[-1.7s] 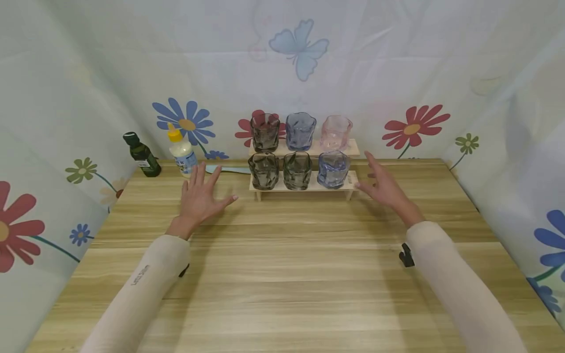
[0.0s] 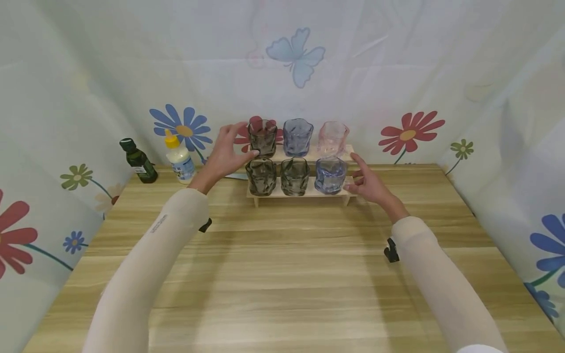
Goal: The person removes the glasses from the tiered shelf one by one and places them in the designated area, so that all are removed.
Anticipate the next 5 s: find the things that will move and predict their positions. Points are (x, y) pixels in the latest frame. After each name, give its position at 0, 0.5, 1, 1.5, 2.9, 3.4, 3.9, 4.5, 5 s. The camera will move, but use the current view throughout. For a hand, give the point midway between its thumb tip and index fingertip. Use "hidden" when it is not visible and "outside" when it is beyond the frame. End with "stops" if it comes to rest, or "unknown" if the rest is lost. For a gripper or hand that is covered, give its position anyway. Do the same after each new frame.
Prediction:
smoky gray glass: (263, 138) (263, 138) (263, 138) (263, 139) (263, 139) (259, 139) (250, 134) (232, 139) (220, 150)
left hand: (248, 139) (258, 134) (264, 132) (268, 134) (270, 138) (266, 136) (256, 130) (238, 135) (226, 146)

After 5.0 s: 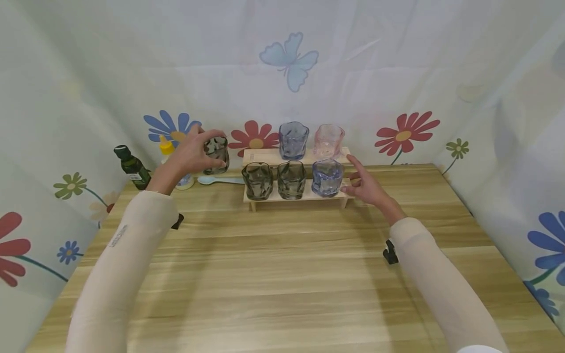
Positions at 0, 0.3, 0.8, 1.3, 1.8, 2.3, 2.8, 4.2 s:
smoky gray glass: (215, 155) (207, 163) (192, 178) (175, 192) (159, 202) (148, 211) (142, 214) (140, 215)
left hand: (222, 151) (213, 159) (199, 173) (183, 185) (168, 196) (156, 203) (150, 207) (147, 206)

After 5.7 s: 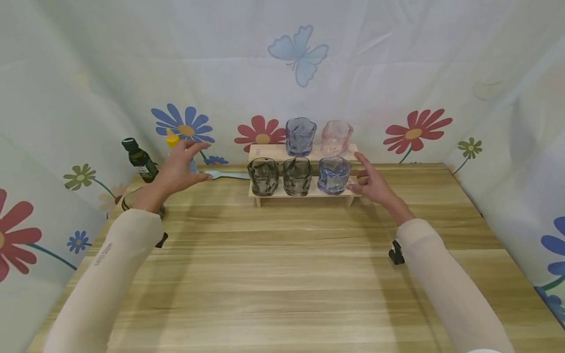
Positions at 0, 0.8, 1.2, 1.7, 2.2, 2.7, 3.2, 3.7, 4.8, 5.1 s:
left hand: (207, 162) (244, 142) (266, 135) (282, 131) (296, 133) (304, 135) (307, 137) (308, 137) stops

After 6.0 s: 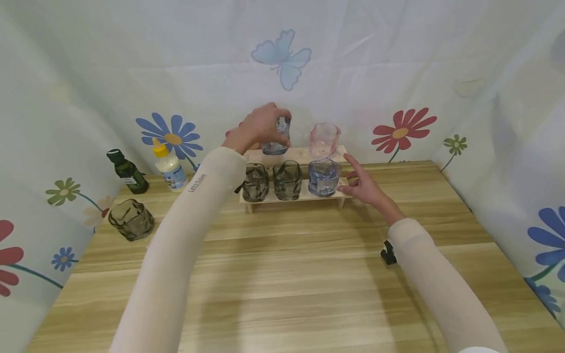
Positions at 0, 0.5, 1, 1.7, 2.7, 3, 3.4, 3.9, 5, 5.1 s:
blue glass: (275, 135) (261, 137) (239, 146) (210, 167) (180, 199) (178, 207) (175, 212) (174, 214) stops
left hand: (286, 134) (270, 135) (249, 145) (220, 163) (192, 194) (189, 201) (187, 208) (185, 211) (181, 210) (181, 208)

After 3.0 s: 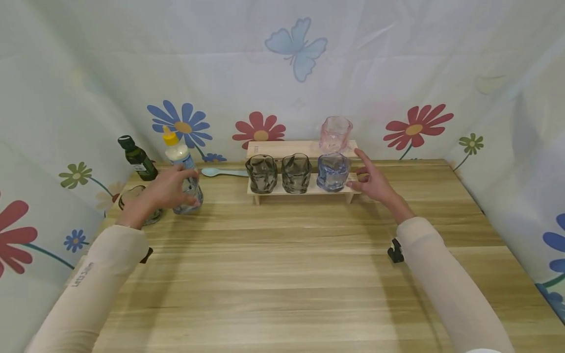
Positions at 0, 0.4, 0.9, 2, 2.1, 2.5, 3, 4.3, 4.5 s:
left hand: (197, 190) (195, 196) (193, 200) (190, 199) (189, 196) (205, 181) (245, 150) (332, 133) (336, 136)

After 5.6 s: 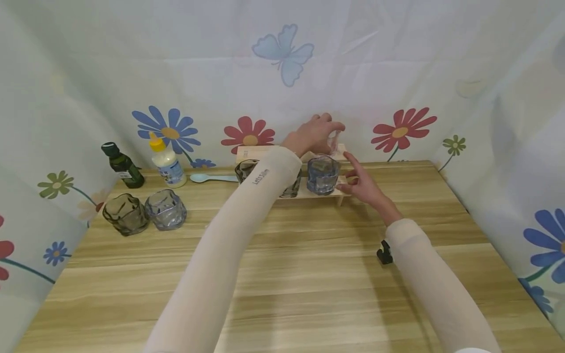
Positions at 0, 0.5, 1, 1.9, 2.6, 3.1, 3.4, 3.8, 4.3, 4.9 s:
pink glass: (326, 139) (325, 139) (321, 138) (314, 134) (303, 127) (278, 137) (258, 146) (240, 165) (221, 188) (210, 204)
left hand: (331, 140) (331, 140) (326, 144) (320, 138) (310, 125) (284, 135) (264, 146) (245, 166) (227, 189) (218, 203)

